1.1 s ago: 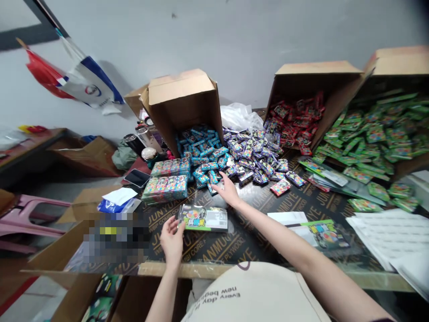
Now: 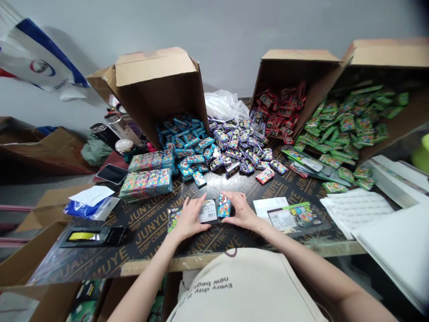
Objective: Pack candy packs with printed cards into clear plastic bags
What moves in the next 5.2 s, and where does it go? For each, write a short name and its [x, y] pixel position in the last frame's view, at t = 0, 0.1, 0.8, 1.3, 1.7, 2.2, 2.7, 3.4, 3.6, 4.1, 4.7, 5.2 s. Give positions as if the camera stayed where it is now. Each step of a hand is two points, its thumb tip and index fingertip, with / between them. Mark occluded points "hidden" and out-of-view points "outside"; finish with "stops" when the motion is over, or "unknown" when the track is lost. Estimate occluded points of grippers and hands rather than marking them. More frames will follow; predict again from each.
clear bag with printed card: [196, 215] [196, 213] [204, 215] [196, 217] [200, 215] [204, 217] [205, 214] [210, 215] [211, 215] [214, 217] [216, 211] [209, 208]
purple candy pack: [232, 169] [232, 169] [232, 166] [226, 198] [234, 197] [232, 209] [234, 208] [239, 209] [239, 211] [238, 211] [239, 204] hidden
left hand: [208, 225]/[207, 194] [212, 224]/[209, 193] [218, 225]/[216, 196] [230, 203]/[229, 195] [221, 222]/[216, 193] [214, 230]/[216, 198] [216, 225]/[215, 195] [219, 227]/[216, 194] [220, 227]/[215, 194] [221, 229]/[216, 196] [223, 224]/[216, 190] [218, 216]/[212, 187]
right hand: [224, 222]/[222, 193] [224, 224]/[222, 194] [229, 172]/[236, 156] [226, 214]/[224, 182] [234, 211]/[232, 185] [237, 222]/[228, 194] [239, 219]/[231, 194] [239, 222]/[233, 195] [239, 224]/[232, 197] [238, 224]/[233, 198] [237, 237]/[231, 198] [254, 185]/[261, 164]

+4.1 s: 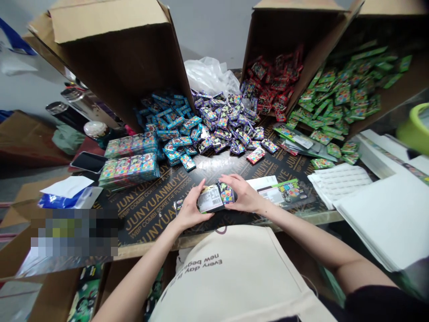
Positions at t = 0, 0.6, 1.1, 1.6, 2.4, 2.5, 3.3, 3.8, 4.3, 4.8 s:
clear bag with printed card: [202, 200] [205, 194] [197, 192] [203, 197] [205, 195] [205, 196] [206, 188] [198, 191] [187, 197] [184, 198]
red candy pack: [255, 156] [255, 156] [248, 158] [231, 184] [231, 188] [230, 189] [227, 179] hidden hidden hidden
green candy pack: [322, 163] [322, 163] [322, 163] [322, 163] [322, 163] [322, 163] [322, 163] [325, 160] [226, 183] [224, 184]
left hand: [211, 212]/[204, 180] [212, 206]/[203, 174] [207, 199]/[199, 170] [209, 206]/[211, 176] [214, 206]/[208, 174] [215, 207]/[207, 174] [217, 197]/[202, 167] [207, 195]/[200, 172] [223, 179]/[209, 163] [216, 189]/[206, 170]
right hand: [227, 206]/[221, 180] [226, 218]/[218, 181] [244, 166]/[250, 144] [236, 196]/[223, 172] [232, 201]/[223, 177] [230, 201]/[222, 178] [226, 201]/[223, 173] [316, 162]/[346, 149] [225, 199]/[229, 176] [226, 197]/[222, 172]

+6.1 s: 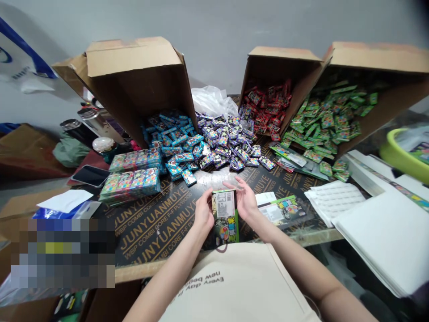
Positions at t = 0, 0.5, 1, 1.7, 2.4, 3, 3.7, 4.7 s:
clear bag with printed card: [225, 217] [225, 216] [227, 218] [229, 217] [228, 217] [226, 219] [222, 217] [215, 212]
left hand: [214, 190]/[217, 191] [214, 191]/[214, 186] [220, 193]/[219, 192] [222, 199]/[229, 196] [221, 196]/[227, 194] [219, 197]/[221, 198] [212, 196]/[210, 196] [216, 196]/[215, 183]
right hand: [236, 185]/[236, 178] [233, 188]/[230, 181] [232, 193]/[230, 191] [261, 188]/[258, 184] [268, 190]/[267, 192] [223, 192]/[220, 178] [238, 182]/[238, 174] [267, 195]/[267, 196]

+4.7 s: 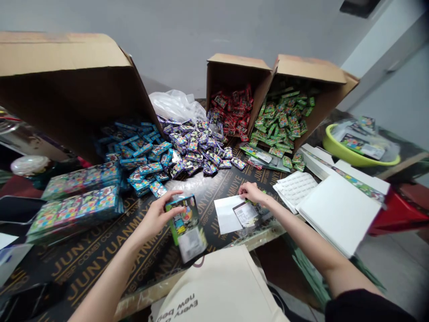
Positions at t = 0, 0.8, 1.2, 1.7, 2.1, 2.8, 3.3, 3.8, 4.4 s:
clear bag with printed card: [186, 227] [192, 231] [189, 234] [186, 240] [184, 240] [181, 244] [181, 244] [61, 210] [64, 207]
white label sheet: [228, 215] [228, 215] [228, 215] [228, 215] [228, 215] [228, 215] [228, 215] [228, 215] [214, 184]
left hand: [185, 209]/[184, 194] [185, 211]/[187, 202] [184, 207]/[186, 202] [186, 213]/[186, 211] [187, 217]/[190, 217] [184, 220]/[184, 218] [190, 223]/[184, 213] [91, 215]/[99, 198] [134, 207]/[123, 191]
right hand: [241, 195]/[241, 197] [240, 196]/[240, 198] [243, 195]/[240, 198] [194, 204]/[196, 193] [202, 213]/[195, 206] [176, 215]/[187, 211] [180, 211]/[187, 202] [224, 186]/[225, 178] [224, 185]/[223, 184]

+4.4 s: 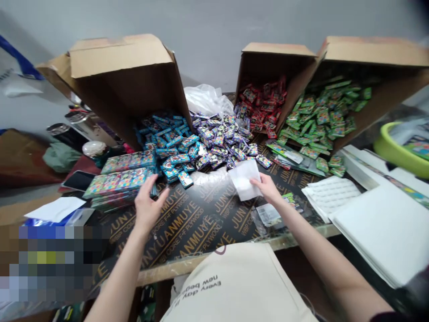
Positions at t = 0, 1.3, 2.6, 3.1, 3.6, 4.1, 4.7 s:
white label sheet: [245, 179] [225, 195] [222, 197] [227, 203] [245, 215] [249, 227] [238, 211]
bagged green and black printed card: [276, 210] [276, 210] [276, 210] [276, 210] [276, 210] [276, 210] [288, 205]
left hand: [169, 191]/[161, 176] [213, 200]/[204, 183] [212, 198]/[210, 195] [214, 200]/[211, 201] [232, 205]/[230, 207] [234, 208]/[232, 210] [224, 196]/[220, 198]
right hand: [250, 181]/[249, 180] [238, 192]/[243, 172] [234, 197]/[231, 192] [236, 200]/[234, 198] [255, 200]/[254, 204] [245, 207]/[246, 208] [291, 199]/[293, 196]

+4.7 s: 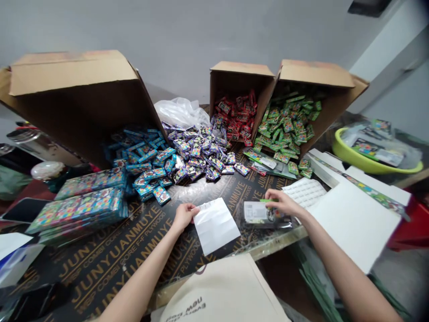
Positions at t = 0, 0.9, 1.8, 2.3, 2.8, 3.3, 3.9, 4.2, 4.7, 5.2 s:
white label sheet: [215, 224] [239, 226] stops
bagged green and black printed card: [263, 212] [251, 210] stops
clear bag with printed card: [261, 159] [257, 158] [176, 236] [172, 238] [176, 230] [191, 241] [193, 246] [194, 246] stops
left hand: [203, 209]/[199, 212] [216, 201]/[213, 196] [185, 237]/[195, 212] [178, 221]/[186, 217] [176, 215]/[181, 219] [184, 222]/[189, 214] [188, 217]/[192, 213] [189, 222]/[192, 215] [193, 228]/[195, 225] [192, 228]/[197, 226]
right hand: [266, 205]/[267, 202] [262, 168]/[261, 165] [187, 222]/[194, 212] [189, 209]/[193, 181] [189, 232]/[184, 221] [197, 200]/[195, 203] [202, 212]/[204, 208] [203, 212]/[202, 210] [204, 225]/[200, 219] [204, 221]/[201, 223]

